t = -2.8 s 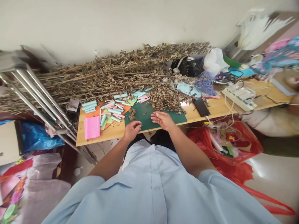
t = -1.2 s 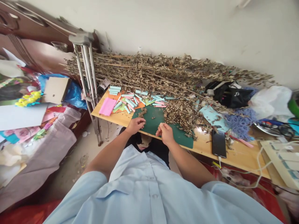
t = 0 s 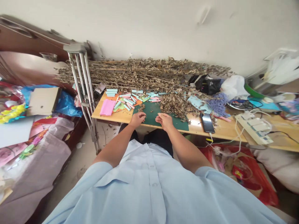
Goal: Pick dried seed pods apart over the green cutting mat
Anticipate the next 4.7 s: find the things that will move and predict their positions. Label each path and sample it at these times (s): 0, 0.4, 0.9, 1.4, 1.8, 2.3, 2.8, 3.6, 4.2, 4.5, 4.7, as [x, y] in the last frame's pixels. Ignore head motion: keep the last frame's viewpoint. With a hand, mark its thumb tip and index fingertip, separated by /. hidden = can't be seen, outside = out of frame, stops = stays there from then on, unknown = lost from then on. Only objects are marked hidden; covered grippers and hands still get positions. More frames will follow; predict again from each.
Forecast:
right hand: [158, 113]/[159, 115] [159, 112]/[159, 114] [159, 113]/[159, 114] [159, 112]/[160, 115] [161, 111]/[161, 115] [160, 111]/[160, 116] [160, 113]/[160, 113] [160, 114]/[160, 113] [157, 113]/[158, 114] [155, 111]/[155, 111] [155, 112]/[153, 112]

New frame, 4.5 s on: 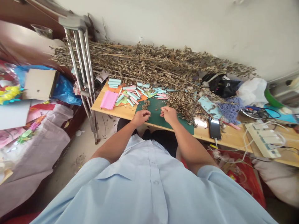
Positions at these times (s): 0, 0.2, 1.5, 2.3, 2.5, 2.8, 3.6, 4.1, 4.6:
small dried seed pod: [162, 108] [159, 109] [157, 112] [154, 116] [155, 116] [154, 116] [155, 117] [154, 117] [158, 116]
left hand: [150, 116]/[150, 114] [150, 116]/[151, 114] [150, 116]/[150, 114] [156, 116]/[154, 116] stops
right hand: [161, 109]/[161, 110] [160, 110]/[158, 110] [158, 116]/[156, 112] [155, 117]/[154, 116] [156, 117]/[154, 116] [155, 118]/[154, 115] [155, 118]/[154, 118] [154, 118]/[154, 118] [158, 116]/[160, 115]

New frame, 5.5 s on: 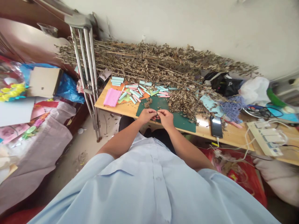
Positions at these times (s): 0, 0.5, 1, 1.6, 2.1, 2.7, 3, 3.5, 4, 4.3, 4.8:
small dried seed pod: [157, 112] [157, 113] [162, 111] [163, 113] [164, 111] stops
right hand: [158, 112]/[158, 112] [157, 113]/[157, 113] [162, 110]/[164, 111] [162, 111]/[165, 113] [164, 111]/[165, 111] stops

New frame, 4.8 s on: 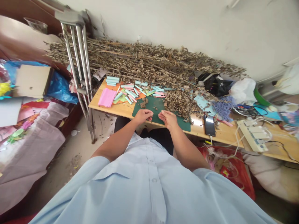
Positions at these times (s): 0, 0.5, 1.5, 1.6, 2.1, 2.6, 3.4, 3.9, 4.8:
small dried seed pod: [162, 112] [161, 111] [157, 107] [157, 107] [158, 108] [153, 113] stops
right hand: [161, 111]/[162, 111] [162, 111]/[162, 111] [158, 108]/[156, 107] [159, 108]/[156, 107] [159, 110]/[158, 107] [154, 114]/[153, 113] stops

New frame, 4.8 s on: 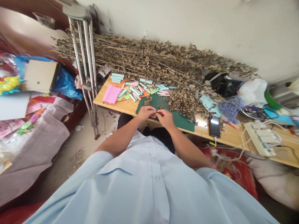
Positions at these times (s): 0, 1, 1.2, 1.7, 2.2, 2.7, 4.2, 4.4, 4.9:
small dried seed pod: [156, 111] [156, 111] [156, 111] [156, 112] [159, 109] [161, 109] [164, 109] stops
right hand: [157, 114]/[156, 113] [157, 112]/[156, 111] [157, 113]/[155, 113] [157, 113]/[156, 113] [159, 111]/[161, 109] [162, 111]/[162, 109] [164, 110]/[165, 109] stops

